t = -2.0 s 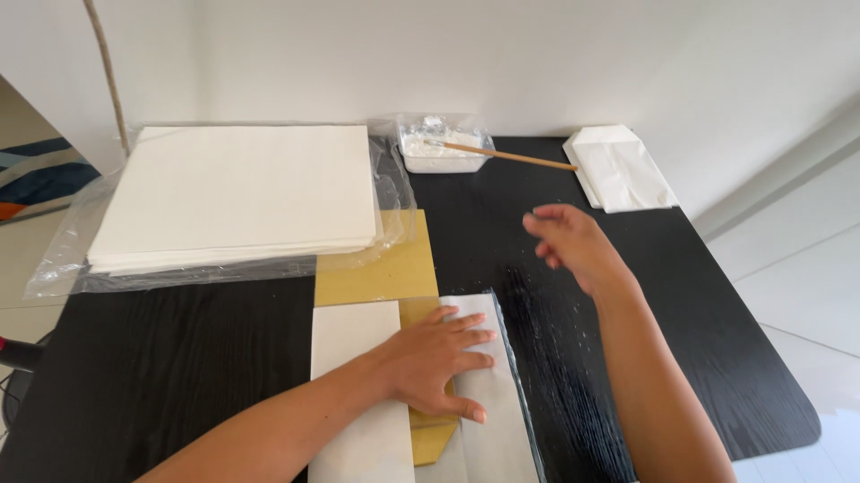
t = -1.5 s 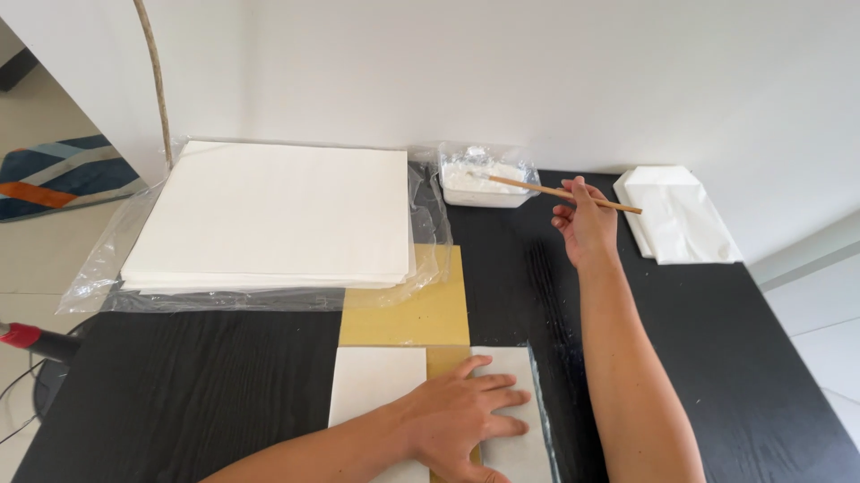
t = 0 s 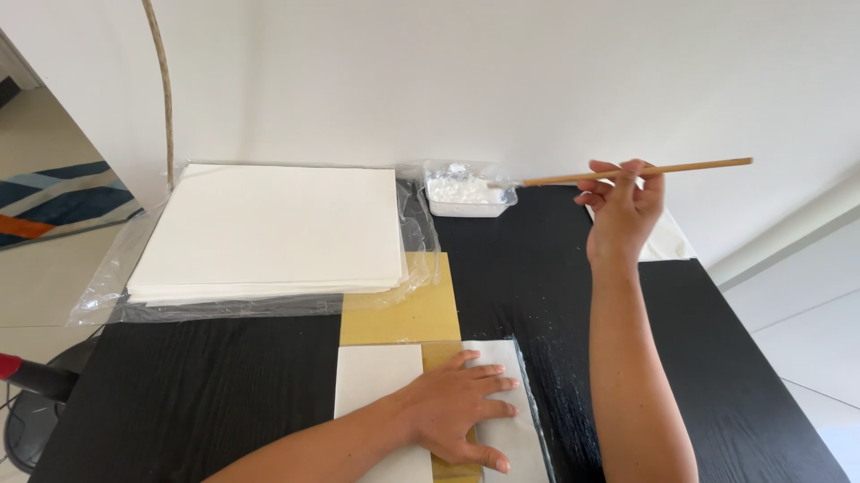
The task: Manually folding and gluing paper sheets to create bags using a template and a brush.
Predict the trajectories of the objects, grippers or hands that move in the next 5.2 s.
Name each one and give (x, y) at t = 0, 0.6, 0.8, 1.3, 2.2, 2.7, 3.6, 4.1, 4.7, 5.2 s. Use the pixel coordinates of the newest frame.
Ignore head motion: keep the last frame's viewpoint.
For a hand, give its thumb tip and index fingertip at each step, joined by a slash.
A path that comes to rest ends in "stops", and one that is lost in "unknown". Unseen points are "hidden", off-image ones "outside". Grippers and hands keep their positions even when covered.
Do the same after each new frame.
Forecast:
long wooden glue brush: (622, 173) (653, 299) (653, 306) (635, 310) (624, 311) (632, 311) (629, 309) (618, 306) (635, 307) (640, 307)
left hand: (506, 468)/(519, 416) (509, 456)/(512, 388) (510, 450)/(512, 386) (511, 447)/(513, 386) (512, 440)/(515, 390) stops
right hand: (634, 160)/(625, 166) (639, 293)/(628, 297) (632, 303)/(624, 306) (611, 310)/(605, 312) (601, 309)/(597, 316) (611, 307)/(605, 315) (608, 309)/(601, 322) (601, 308)/(593, 320) (608, 306)/(602, 314) (617, 307)/(607, 317)

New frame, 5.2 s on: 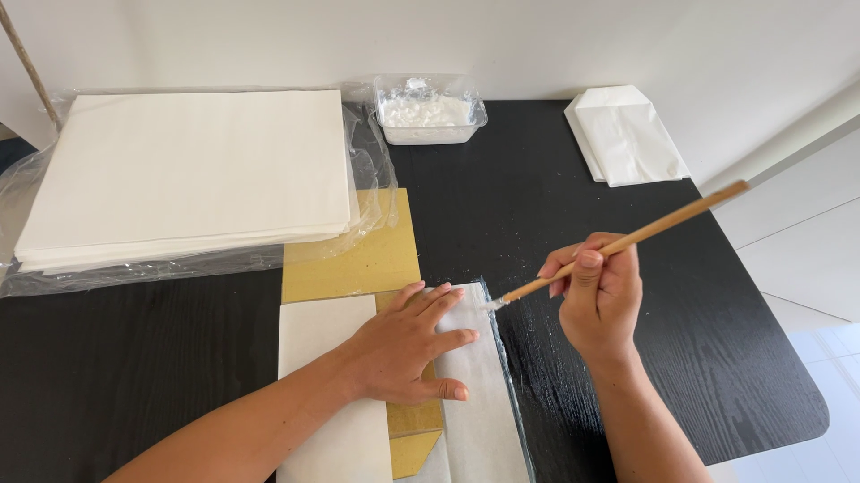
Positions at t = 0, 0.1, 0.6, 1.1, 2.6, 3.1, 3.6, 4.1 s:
long wooden glue brush: (614, 247) (624, 245) (590, 245) (574, 248) (612, 243) (576, 248) (545, 263) (566, 270)
left hand: (469, 395)/(477, 340) (469, 393)/(477, 340) (469, 386)/(476, 337) (468, 386)/(460, 334) stops
right hand: (589, 245)/(577, 257) (595, 245)/(584, 255) (576, 243)/(566, 260) (561, 247)/(552, 266) (598, 243)/(578, 254) (571, 244)/(553, 262) (539, 253)/(528, 271) (543, 290)/(533, 307)

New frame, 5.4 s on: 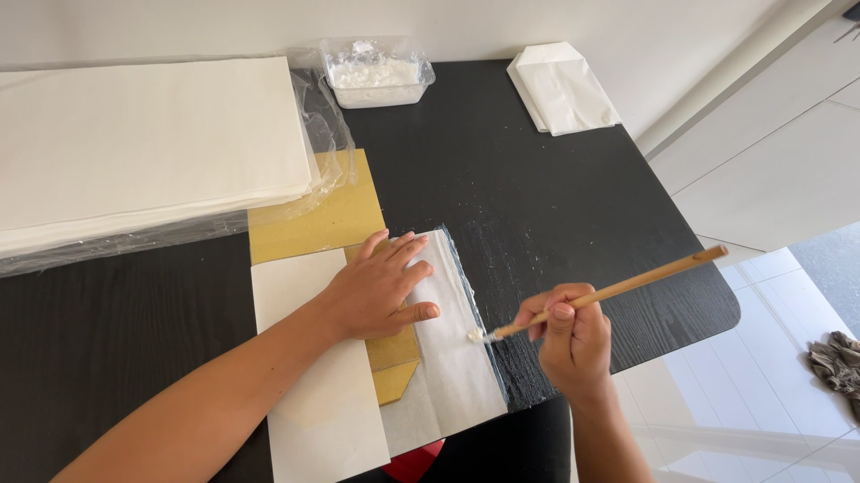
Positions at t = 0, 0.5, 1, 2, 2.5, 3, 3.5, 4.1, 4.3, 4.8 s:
long wooden glue brush: (598, 295) (604, 310) (623, 329) (679, 455) (624, 434) (624, 444) (635, 451) (683, 450) (683, 452) (694, 429)
right hand: (565, 302)/(545, 313) (563, 316)/(553, 330) (577, 329)/(560, 338) (623, 433)/(620, 426) (583, 415)/(586, 405) (609, 436)/(608, 431) (584, 430)/(581, 430) (590, 430)/(583, 429) (606, 427)/(601, 419) (606, 418)/(597, 420)

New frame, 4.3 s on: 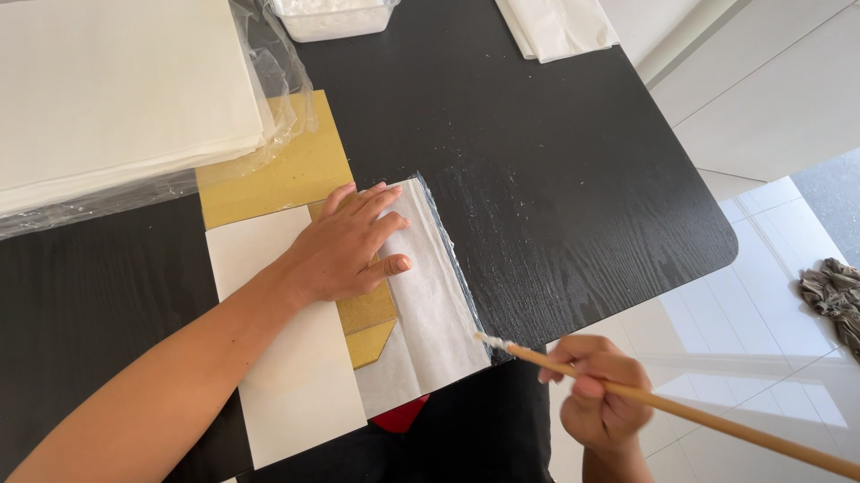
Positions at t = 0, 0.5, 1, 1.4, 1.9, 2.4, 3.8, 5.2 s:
long wooden glue brush: (666, 405) (680, 381) (569, 180) (518, 172) (543, 205) (580, 264) (554, 151) (582, 251)
right hand: (586, 383)/(582, 374) (587, 374)/(577, 375) (496, 181)/(486, 184) (455, 173)/(451, 181) (473, 211)/(469, 223) (499, 268)/(494, 283) (483, 162)/(476, 169) (506, 269)/(499, 273)

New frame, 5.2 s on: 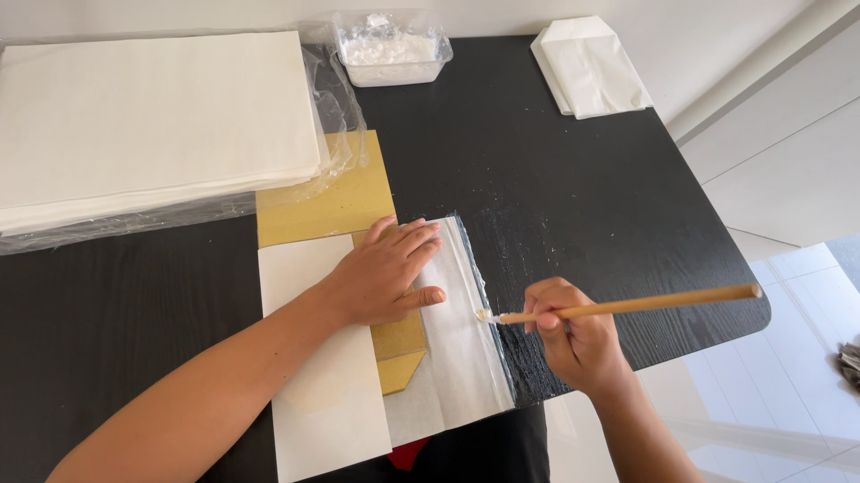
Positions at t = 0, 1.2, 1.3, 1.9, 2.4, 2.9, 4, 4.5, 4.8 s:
long wooden glue brush: (618, 306) (713, 364) (710, 348) (650, 196) (523, 32) (448, 39) (443, 53) stops
white paper sheet being folded into a bag: (380, 335) (380, 335) (380, 335) (380, 336) (377, 331) (371, 314) (372, 331) (374, 343) (374, 342)
left hand: (451, 297)/(436, 251) (439, 263)/(427, 225) (437, 260)/(428, 225) (421, 228)/(421, 199) (408, 238)/(415, 186) (409, 237)/(409, 184) (413, 234)/(413, 187) (403, 221)/(405, 181) (400, 220)/(406, 182)
right hand: (542, 316)/(533, 318) (660, 379)/(633, 373) (671, 358)/(645, 351) (647, 181)/(644, 189) (505, 26)/(492, 29) (438, 29)/(449, 37) (535, 80)/(491, 111) (517, 211)/(445, 237) (505, 278)/(442, 265)

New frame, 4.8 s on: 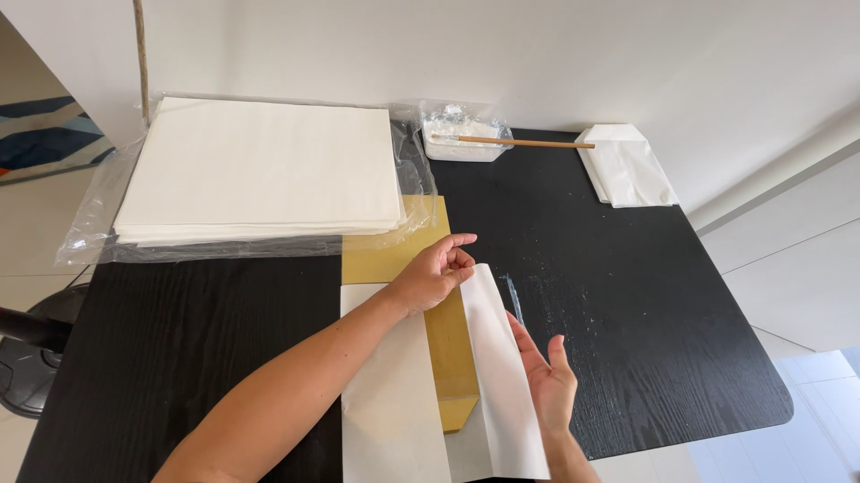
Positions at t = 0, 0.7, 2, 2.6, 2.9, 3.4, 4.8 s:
white paper sheet being folded into a bag: (439, 376) (435, 379) (413, 381) stops
left hand: (471, 272)/(476, 241) (408, 423)/(391, 322) (422, 432)/(403, 302) (425, 425)/(406, 302) (422, 426)/(406, 300) (414, 358)/(412, 304) (416, 345)/(402, 288)
right hand: (559, 333)/(500, 315) (564, 329)/(509, 316) (495, 314)/(443, 308) (450, 280)/(434, 290) (427, 325)/(410, 290) (427, 414)/(411, 358) outside/(433, 472)

